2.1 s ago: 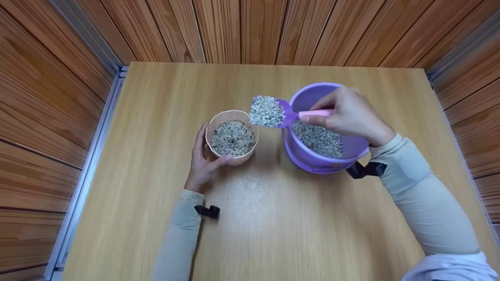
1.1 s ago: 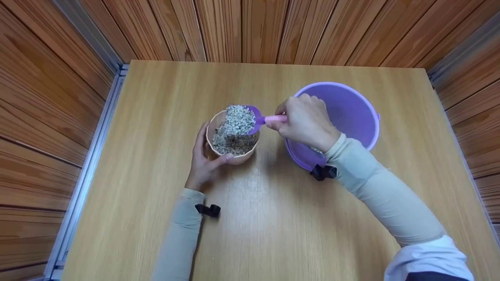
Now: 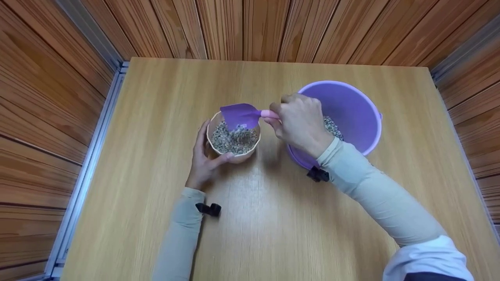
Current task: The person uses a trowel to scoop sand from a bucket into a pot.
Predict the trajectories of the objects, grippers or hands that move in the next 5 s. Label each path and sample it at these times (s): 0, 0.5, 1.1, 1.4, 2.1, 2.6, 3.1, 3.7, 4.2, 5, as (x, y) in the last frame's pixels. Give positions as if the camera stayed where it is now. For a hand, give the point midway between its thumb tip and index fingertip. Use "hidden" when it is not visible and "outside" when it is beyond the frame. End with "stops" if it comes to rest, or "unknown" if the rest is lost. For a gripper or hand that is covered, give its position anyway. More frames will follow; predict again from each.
purple trowel with pink handle: (252, 115) (256, 114) (286, 111) (303, 115) (335, 113) (349, 112) (338, 117) (330, 123) (329, 129) (327, 133)
right hand: (273, 117) (276, 114) (307, 116) (325, 122) (357, 121) (372, 115) (358, 117) (349, 123) (347, 130) (345, 136)

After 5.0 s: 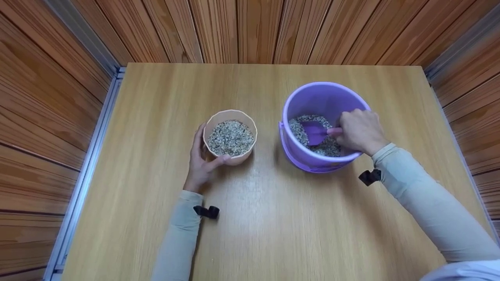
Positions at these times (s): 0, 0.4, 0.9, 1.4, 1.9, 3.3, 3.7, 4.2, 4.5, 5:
purple trowel with pink handle: (322, 133) (322, 133) (320, 134) (320, 132) (323, 128) (323, 114) (303, 116) (283, 118) (276, 117) (268, 116)
right hand: (339, 135) (343, 135) (336, 136) (334, 137) (339, 134) (343, 123) (324, 124) (302, 124) (293, 121) (287, 120)

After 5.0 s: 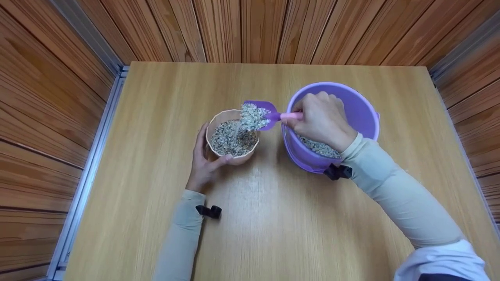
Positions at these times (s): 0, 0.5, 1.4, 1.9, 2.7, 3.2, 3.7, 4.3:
purple trowel with pink handle: (271, 116) (269, 115) (261, 108) (272, 106) (300, 108) (320, 109) (339, 111) (345, 119)
right hand: (290, 121) (289, 118) (284, 112) (293, 110) (322, 116) (343, 118) (362, 121) (365, 126)

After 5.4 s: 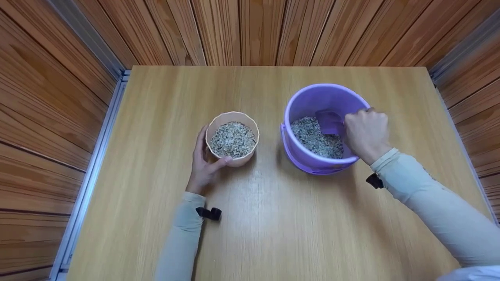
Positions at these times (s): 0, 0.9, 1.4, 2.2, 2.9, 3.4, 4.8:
purple trowel with pink handle: (337, 124) (329, 131) (326, 134) (320, 132) (330, 127) (342, 124) (289, 124)
right hand: (357, 127) (347, 131) (342, 136) (335, 136) (348, 134) (361, 134) (308, 132)

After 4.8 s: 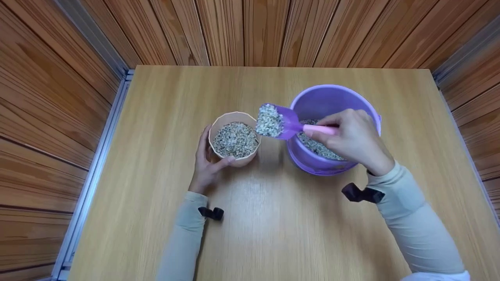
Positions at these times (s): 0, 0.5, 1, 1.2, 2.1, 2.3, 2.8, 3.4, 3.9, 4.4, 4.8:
purple trowel with pink handle: (292, 125) (279, 121) (277, 118) (276, 117) (270, 114) (269, 114) (273, 111) (306, 106) (345, 110) (357, 120) (343, 130)
right hand: (311, 133) (297, 126) (296, 125) (296, 124) (289, 120) (288, 119) (293, 115) (330, 115) (370, 116) (377, 123) (362, 132)

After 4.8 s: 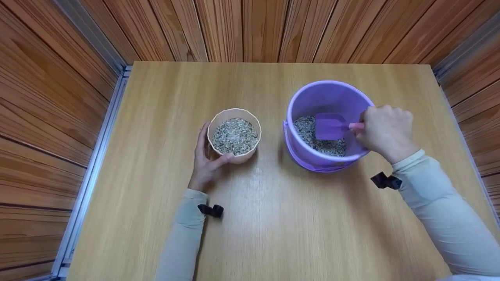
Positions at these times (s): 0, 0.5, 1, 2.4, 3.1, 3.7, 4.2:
purple trowel with pink handle: (341, 126) (334, 132) (330, 133) (323, 135) (338, 126) (347, 118) (349, 113)
right hand: (360, 129) (352, 134) (345, 136) (339, 139) (357, 134) (365, 129) (370, 126)

